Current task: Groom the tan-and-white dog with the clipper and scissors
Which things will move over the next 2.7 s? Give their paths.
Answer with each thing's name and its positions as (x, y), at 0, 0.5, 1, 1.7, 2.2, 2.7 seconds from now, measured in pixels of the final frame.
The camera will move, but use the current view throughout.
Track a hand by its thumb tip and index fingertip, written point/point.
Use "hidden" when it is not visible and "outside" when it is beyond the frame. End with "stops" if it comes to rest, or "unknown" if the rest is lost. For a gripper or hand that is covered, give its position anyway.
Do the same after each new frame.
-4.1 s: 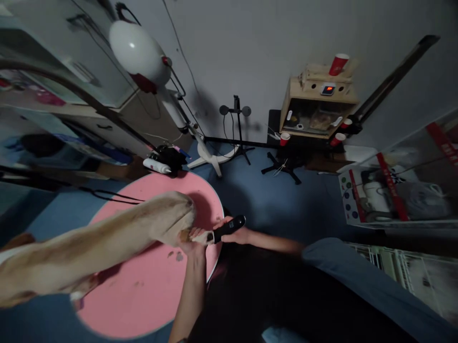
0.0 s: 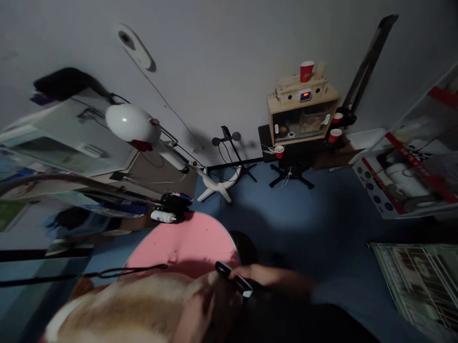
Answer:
black-and-white electric clipper: hidden hidden (270, 263) (279, 334) outside (288, 340)
tan-and-white dog: (136, 310) (136, 332) (142, 329) (137, 339) (138, 338) (142, 334)
left hand: (213, 302)/(216, 306) (222, 285)/(230, 289) (228, 274)/(231, 278) (231, 276)/(232, 286) stops

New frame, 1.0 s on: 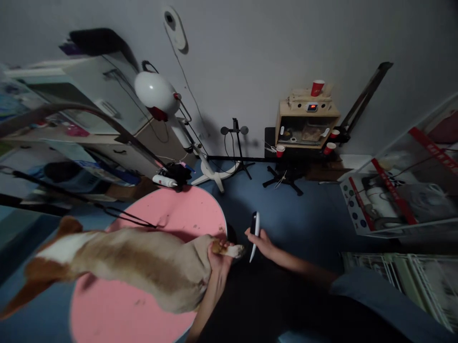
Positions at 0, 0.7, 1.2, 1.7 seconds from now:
black-and-white electric clipper: (254, 235) (252, 281) (264, 292) (258, 291)
tan-and-white dog: (132, 262) (126, 269) (127, 270) (131, 268)
right hand: (244, 238)/(245, 236) (243, 290)/(242, 276) (247, 291)/(251, 278) (243, 286)/(247, 275)

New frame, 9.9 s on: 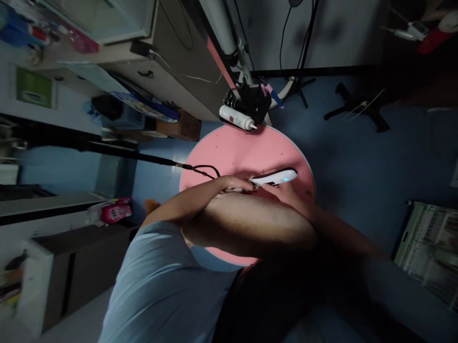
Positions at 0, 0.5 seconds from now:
black-and-white electric clipper: (276, 177) (262, 181)
tan-and-white dog: (243, 224) (235, 235)
left hand: (253, 193)/(255, 191) (240, 201)/(243, 198)
right hand: (260, 182)/(260, 175) (245, 192)/(244, 184)

